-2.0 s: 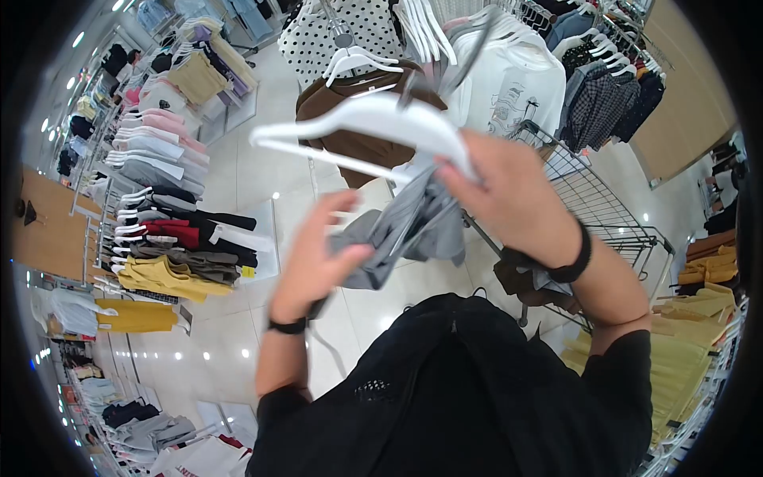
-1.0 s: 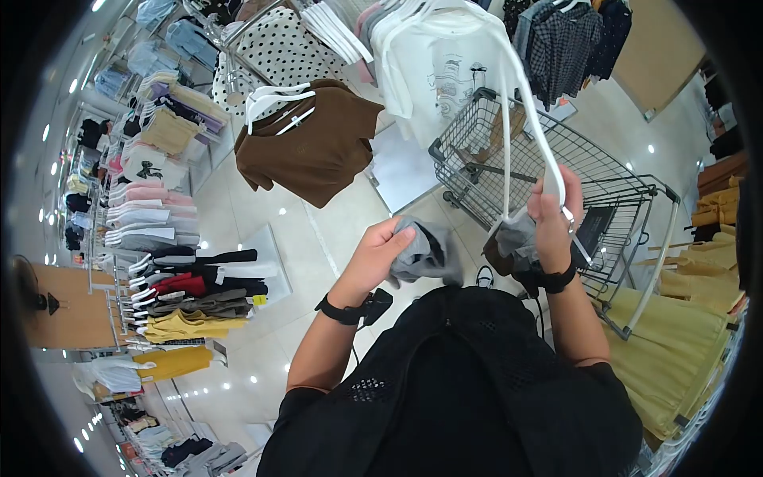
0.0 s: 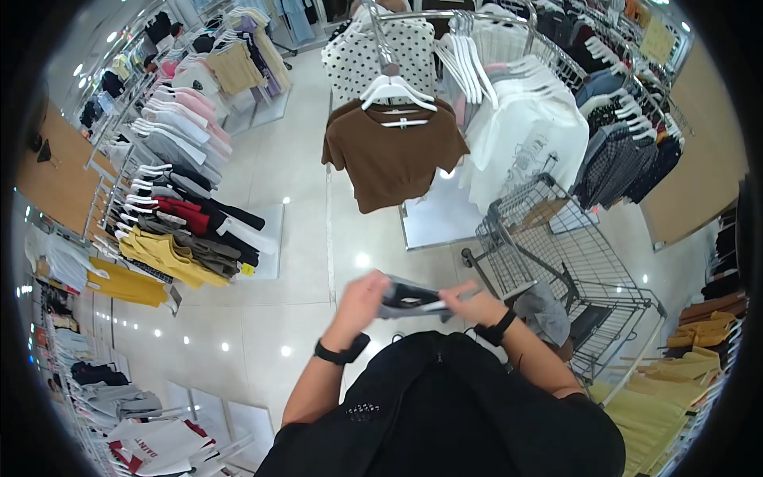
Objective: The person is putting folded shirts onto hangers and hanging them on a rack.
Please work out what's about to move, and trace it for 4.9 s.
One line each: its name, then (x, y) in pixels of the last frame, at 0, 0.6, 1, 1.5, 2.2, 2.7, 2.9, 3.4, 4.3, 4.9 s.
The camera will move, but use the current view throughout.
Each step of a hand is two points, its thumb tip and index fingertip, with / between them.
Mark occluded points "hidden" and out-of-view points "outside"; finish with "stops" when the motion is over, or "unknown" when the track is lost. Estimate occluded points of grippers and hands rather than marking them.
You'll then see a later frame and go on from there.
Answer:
white hanger: (417, 303) (392, 305) (402, 246) (423, 156) (389, 91) (391, 87) (385, 81) (389, 86) stops
gray T-shirt: (411, 304) (393, 321) (394, 275) (420, 189) (384, 135) (384, 113) (384, 106) (392, 142) stops
white hanger: hidden hidden hidden hidden hidden hidden hidden (452, 56) (478, 47) (524, 186)
left hand: (386, 276)/(382, 288) (387, 312)/(383, 304) (375, 250)/(369, 251) (402, 157)/(394, 160) (371, 94)/(367, 95) (374, 88)/(371, 85) (361, 81)/(359, 78) (345, 196)/(344, 200) (381, 251)/(381, 256) (393, 270)/(392, 275)
right hand: (444, 292)/(450, 303) (391, 301)/(399, 301) (437, 254)/(443, 249) (449, 167)/(459, 169) (413, 98)/(419, 98) (414, 93)/(419, 94) (425, 87)/(428, 84) (453, 83)/(463, 79) (493, 69)/(497, 75) (532, 227)/(531, 231)

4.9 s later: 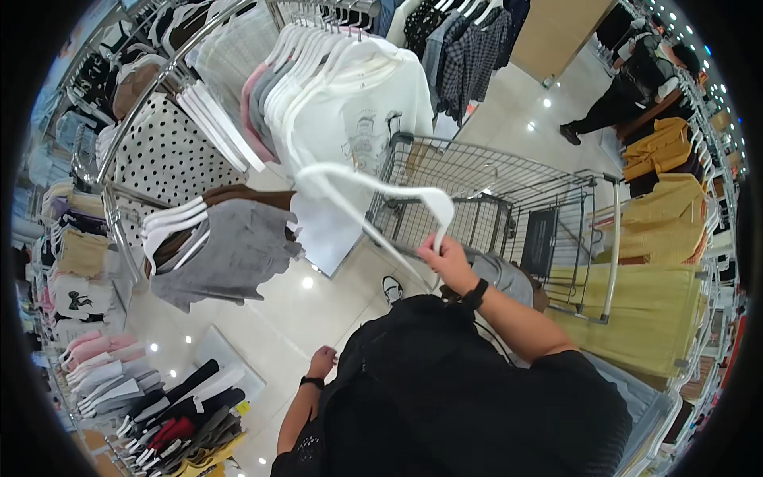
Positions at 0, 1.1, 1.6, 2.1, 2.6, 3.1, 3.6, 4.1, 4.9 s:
white hanger: (384, 203) (578, 253) (570, 228) (558, 228) (536, 227) (523, 267) (586, 270) (662, 363) (653, 315)
gray T-shirt: (503, 278) (503, 278) (518, 266) (569, 248) (517, 287) (452, 361) (398, 435) outside (511, 419)
left hand: (335, 341)/(338, 343) (477, 302)/(471, 298) (517, 254)/(515, 258) (604, 316)/(593, 321) (538, 334)/(522, 322) (375, 447)/(381, 433) outside outside outside/(483, 476)
right hand: (426, 245)/(428, 247) (552, 262)/(550, 265) (560, 237)/(556, 240) (541, 219)/(522, 216) (532, 310)/(525, 307) (512, 313)/(501, 313) (553, 288)/(537, 281) (607, 374)/(596, 375) (618, 319)/(612, 323)

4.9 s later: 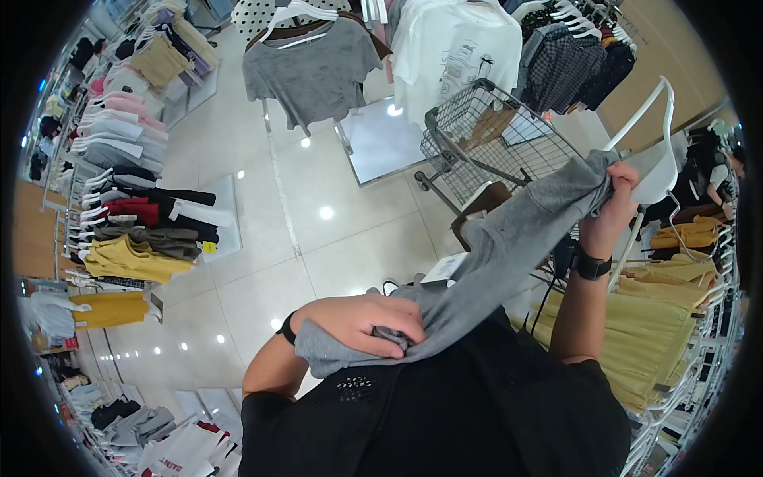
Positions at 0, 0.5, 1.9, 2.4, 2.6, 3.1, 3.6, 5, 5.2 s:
white hanger: (650, 173) (605, 152) (494, 140) (529, 121) (537, 125) (562, 100) (489, 103) (493, 148) (487, 152)
gray T-shirt: (489, 262) (472, 195) (458, 197) (464, 191) (474, 185) (475, 206) (496, 188) (474, 209) (469, 211)
left hand: (399, 354)/(421, 336) (384, 214)/(403, 202) (448, 203)/(472, 181) (430, 208)/(423, 200) (455, 186)/(452, 175) (469, 189)/(463, 174) (469, 184)/(470, 161) (469, 179)/(471, 164) (451, 184)/(450, 155)
right hand: (617, 170)/(610, 167) (572, 167)/(566, 165) (491, 191)/(476, 185) (519, 156)/(509, 152) (521, 149)/(514, 138) (577, 104)/(557, 91) (531, 97)/(518, 115) (496, 126)/(492, 141) (501, 142)/(491, 142)

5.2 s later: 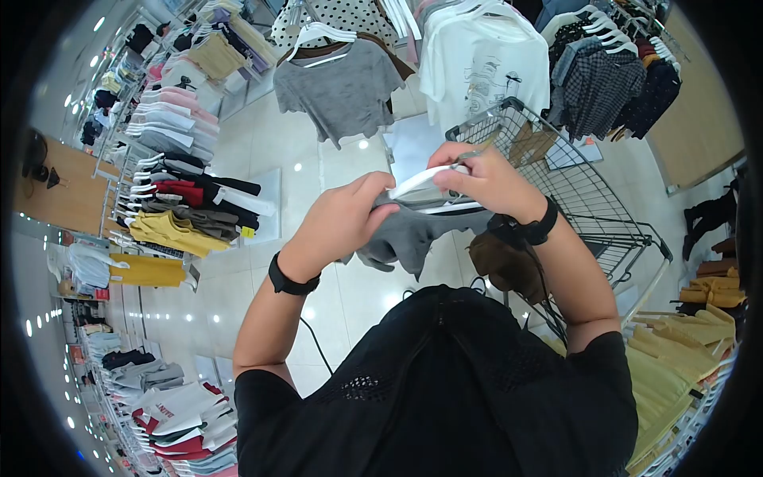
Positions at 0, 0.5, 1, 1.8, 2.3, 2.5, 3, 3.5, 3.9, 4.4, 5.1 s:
white hanger: (427, 181) (384, 161) (391, 176) (399, 202) (403, 216) (404, 209) (389, 197) (371, 182) (361, 170) (334, 175) (344, 88)
gray T-shirt: (408, 236) (391, 216) (389, 217) (403, 232) (400, 235) (411, 231) (413, 227) (383, 231) (367, 230) (331, 227) (346, 136)
left hand: (389, 210)/(387, 183) (328, 202)/(326, 181) (329, 208)/(326, 188) (349, 225)/(352, 204) (360, 230)/(363, 210) (364, 230)/(365, 211) (342, 226)/(338, 207) (326, 218)/(321, 197) (289, 220)/(287, 206) (263, 219)/(262, 210) (286, 131)/(285, 125)
right hand: (438, 172)/(438, 170) (496, 179)/(492, 160) (492, 162)/(484, 163) (493, 184)/(492, 185) (490, 195)/(492, 195) (477, 203)/(478, 201) (494, 188)/(496, 169) (474, 193)/(476, 185) (462, 189)/(465, 185) (430, 193)/(433, 192) (414, 97)/(417, 99)

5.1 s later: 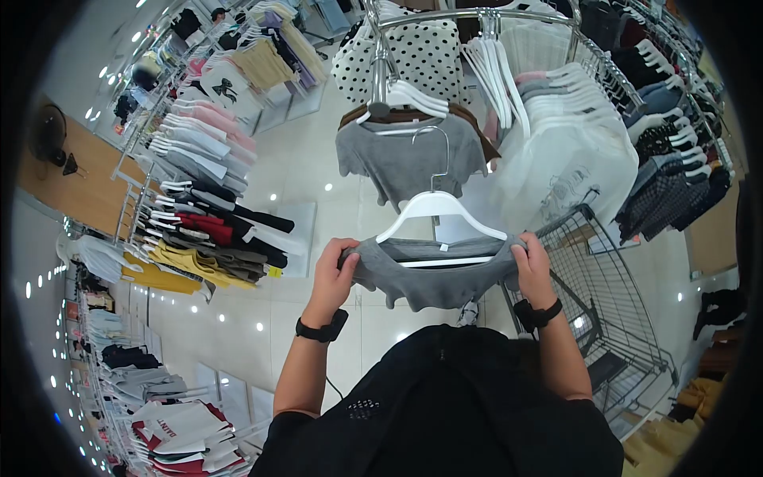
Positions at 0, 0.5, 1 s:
white hanger: (436, 211) (407, 140) (403, 127)
gray T-shirt: (432, 280) (401, 179) (385, 151)
left hand: (356, 252)/(355, 242) (341, 179)/(341, 174) (345, 148)/(345, 142)
right hand: (515, 243)/(516, 242) (479, 161)/(481, 158) (461, 135)/(464, 126)

